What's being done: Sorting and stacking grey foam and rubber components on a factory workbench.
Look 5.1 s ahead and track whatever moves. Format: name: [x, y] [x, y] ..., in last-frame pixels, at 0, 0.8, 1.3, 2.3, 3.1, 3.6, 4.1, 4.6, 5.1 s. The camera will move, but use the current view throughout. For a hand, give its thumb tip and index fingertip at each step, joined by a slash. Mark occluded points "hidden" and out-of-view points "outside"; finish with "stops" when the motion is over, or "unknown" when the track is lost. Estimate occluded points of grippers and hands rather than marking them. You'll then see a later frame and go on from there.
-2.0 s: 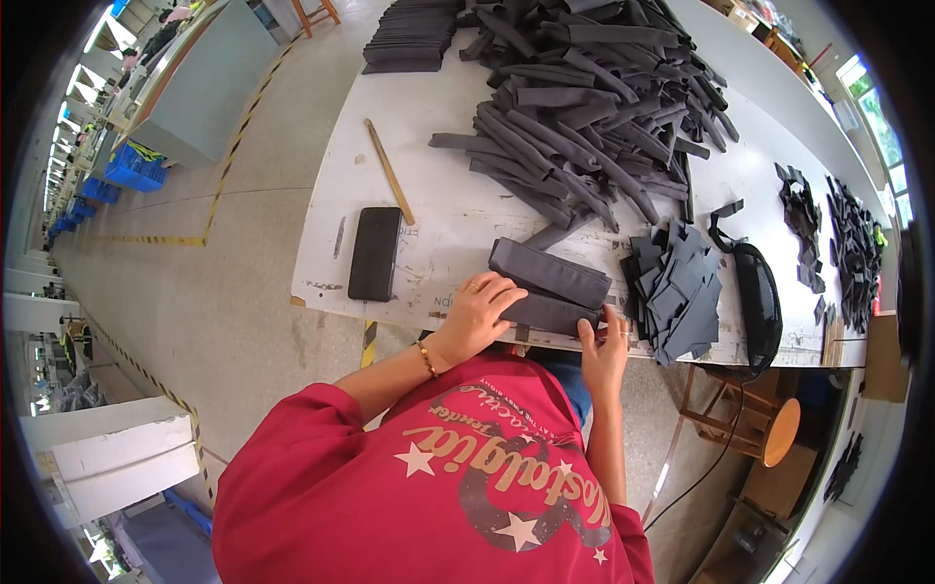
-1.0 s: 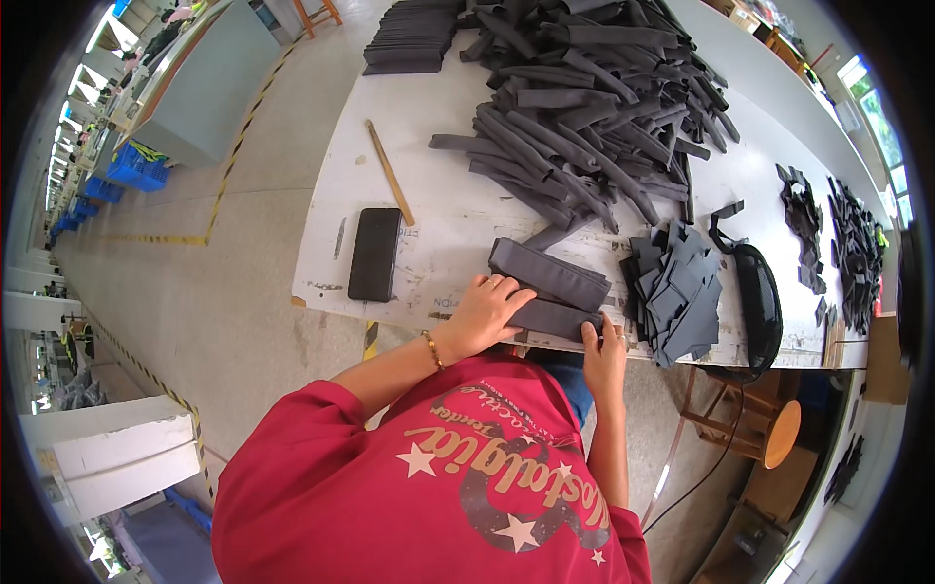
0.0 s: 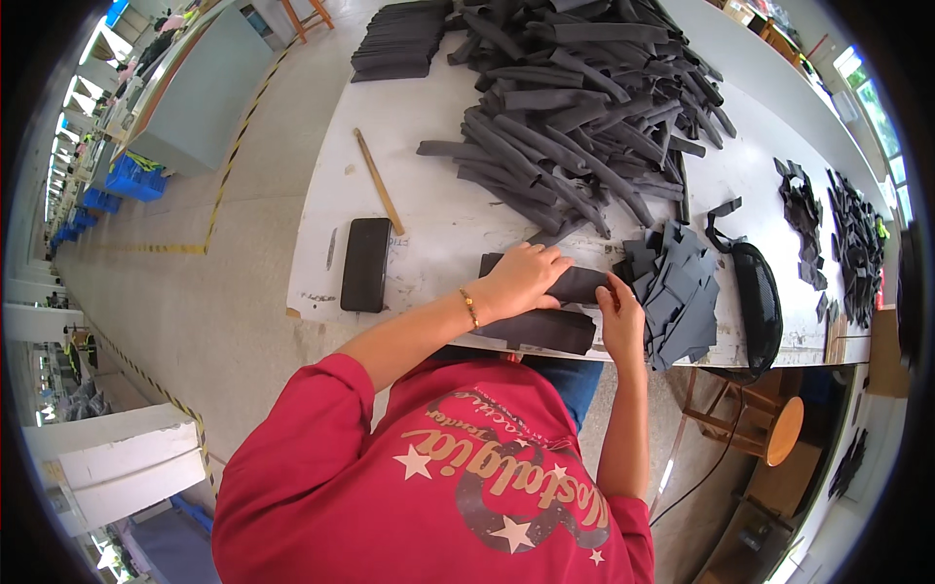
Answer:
grey fabric sleeve: [555, 234] [570, 184] [508, 171] [546, 188] [477, 188] [485, 192] [490, 201] [495, 212] [510, 218]
dark flat rubber strip: hidden [686, 281] [591, 263] [629, 280] [575, 271] [566, 269] hidden hidden hidden
left hand: [558, 299]/[571, 262] [558, 177]/[553, 177] [503, 158]/[520, 159] [560, 183]/[570, 178] [565, 217]/[586, 218] [559, 222]/[584, 224] [524, 198]/[559, 197] [530, 212]/[566, 214] [530, 213]/[573, 203]
right hand: [605, 287]/[608, 276] [688, 292]/[691, 281] [577, 281]/[598, 271] [625, 297]/[632, 267] [570, 290]/[586, 277] [556, 282]/[570, 269] [567, 279]/[576, 276] [557, 279]/[567, 274] [589, 268]/[591, 259]

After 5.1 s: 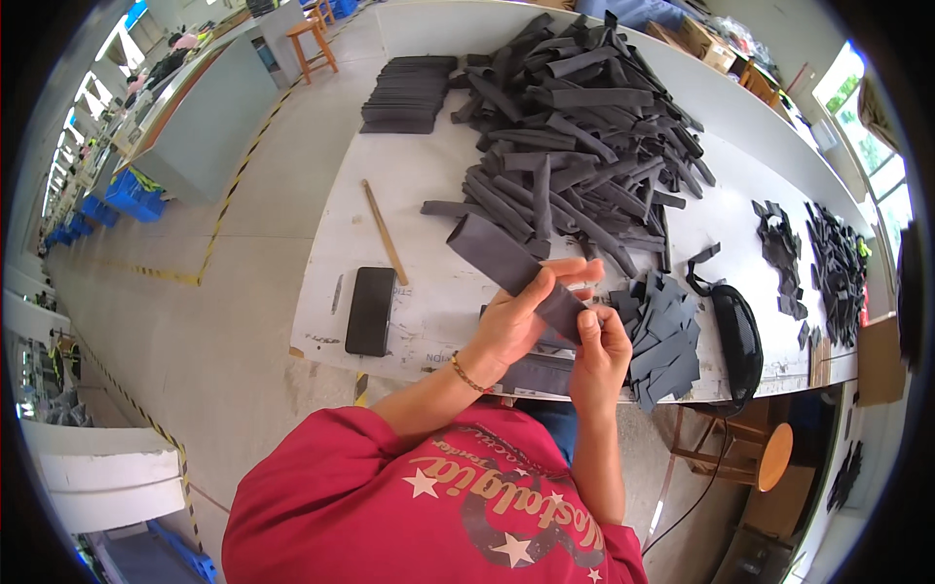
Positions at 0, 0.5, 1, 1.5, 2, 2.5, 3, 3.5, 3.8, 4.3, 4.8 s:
grey fabric sleeve: [519, 273] [533, 302] [535, 327] stops
grey fabric sleeve: [542, 197] [542, 197] [542, 197] [511, 213] [484, 193] [496, 219] [519, 245] [528, 253] [521, 251] [508, 243] [482, 249]
dark flat rubber strip: hidden hidden hidden [658, 340] [640, 303] [576, 298] [576, 321] [580, 313] [592, 314] [553, 330] [544, 314]
left hand: [536, 269]/[573, 260] [491, 260]/[506, 261] [490, 243]/[491, 239] [491, 213]/[492, 219] [482, 198]/[482, 200] [491, 209]/[497, 216] [535, 256]/[530, 240] [542, 261]/[540, 246] [550, 272]/[537, 240] [559, 280]/[571, 279] [534, 265]/[551, 268]
right hand: [584, 317]/[585, 310] [595, 318]/[591, 320] [617, 334]/[628, 331] [654, 339]/[665, 350] [654, 308]/[658, 297] [564, 312]/[584, 293] [568, 333]/[587, 308] [576, 323]/[581, 302] [574, 317]/[582, 293] [541, 328]/[560, 307] [545, 333]/[560, 322]

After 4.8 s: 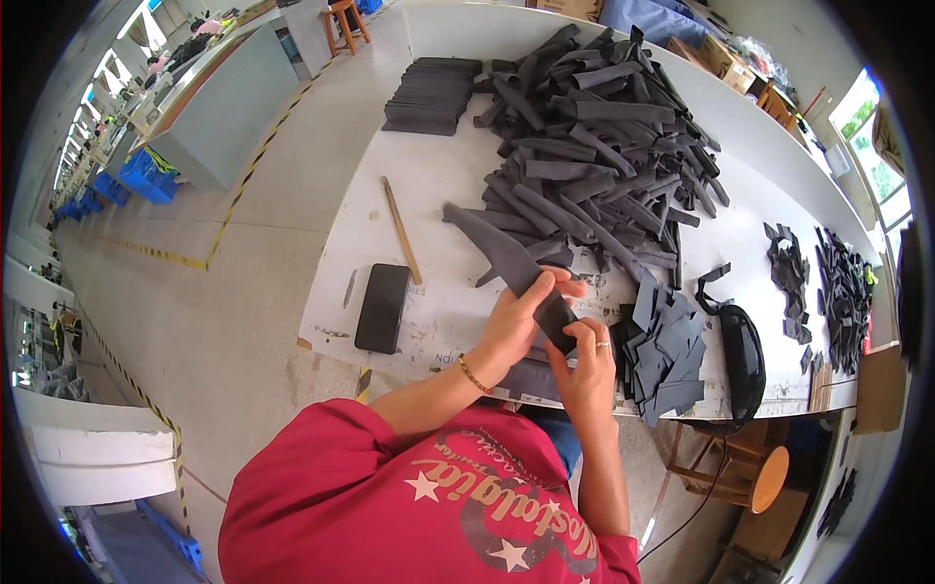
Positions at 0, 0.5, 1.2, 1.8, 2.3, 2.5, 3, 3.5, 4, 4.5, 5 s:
grey fabric sleeve: [501, 253] [507, 254] [510, 272] [512, 271] [533, 297] [536, 315] [536, 373] stops
grey fabric sleeve: [547, 253] [547, 253] [547, 253] [547, 253] [547, 253] [547, 253] [547, 253] [541, 257] [531, 243] [528, 257] [537, 271]
dark flat rubber strip: hidden hidden hidden hidden hidden hidden hidden hidden [672, 334] [640, 318] [591, 346]
left hand: [551, 272]/[567, 276] [560, 288]/[578, 291] [545, 283]/[569, 284] [533, 266]/[564, 264] [502, 261]/[520, 261] [501, 274]/[517, 276] [502, 366]/[494, 356] [527, 256]/[513, 245] [519, 258]/[518, 252] [523, 253]/[522, 248] [540, 261]/[546, 255]
right hand: [556, 340]/[573, 330] [556, 336]/[565, 329] [559, 338]/[566, 335] [566, 329]/[574, 334] [584, 341]/[597, 341] [590, 344]/[595, 347] [574, 388]/[584, 386] [672, 349]/[676, 347] [662, 344]/[664, 335] [646, 319]/[648, 299] [594, 313]/[582, 327]

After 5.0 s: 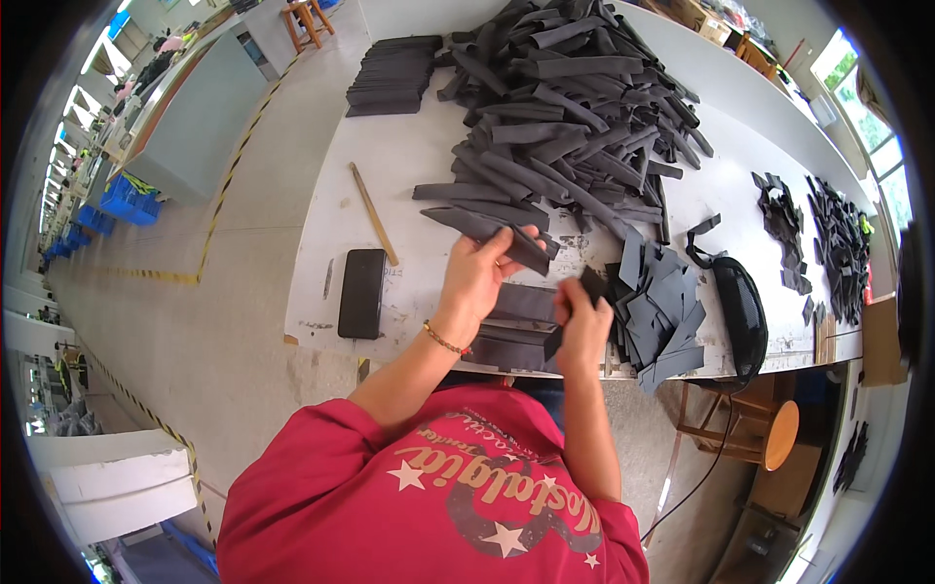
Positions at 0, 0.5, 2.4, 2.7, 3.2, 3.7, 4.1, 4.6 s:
grey fabric sleeve: [489, 234] [496, 237] [465, 230] [463, 230] [469, 229] [481, 239] [486, 240] [460, 233]
dark flat rubber strip: [576, 310] [570, 299] [577, 291] [570, 284] [561, 283] [569, 292] [569, 294] [544, 299]
left hand: [511, 227]/[517, 219] [505, 224]/[510, 223] [528, 248]/[512, 218] [520, 242]/[511, 218] [525, 246]/[518, 225] [517, 239]/[524, 233] [517, 238]/[528, 235] [538, 260]/[542, 237]
right hand: [575, 275]/[564, 290] [558, 318]/[578, 274] [570, 298]/[573, 280] [570, 292]/[573, 276] [569, 296]/[568, 279] [574, 303]/[570, 282] [577, 306]/[569, 282] [532, 299]/[553, 275]

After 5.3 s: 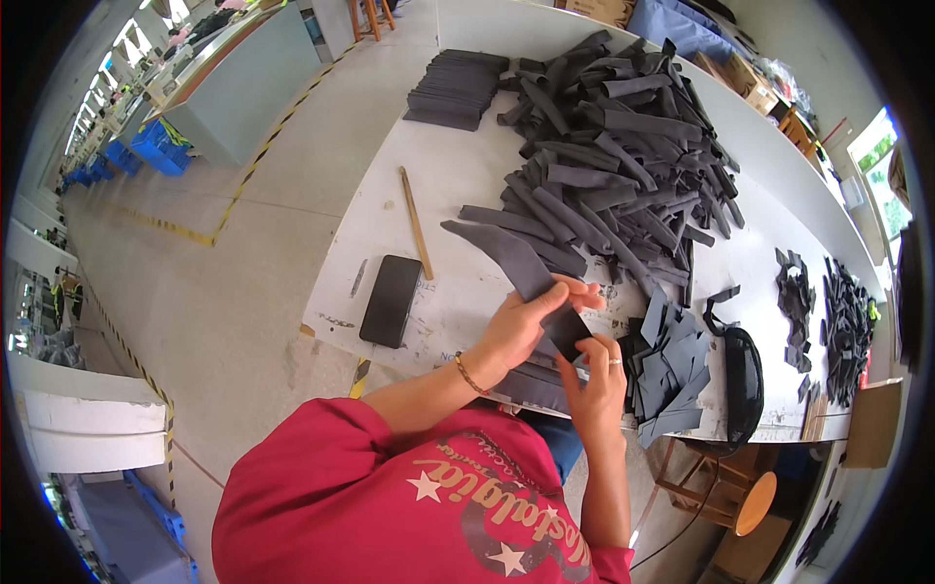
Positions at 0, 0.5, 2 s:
grey fabric sleeve: [513, 257] [528, 280] [529, 276]
left hand: [568, 288]/[586, 296] [562, 276]/[581, 275] [553, 270]/[591, 261]
right hand: [567, 352]/[581, 343] [583, 353]/[591, 349] [593, 334]/[600, 333]

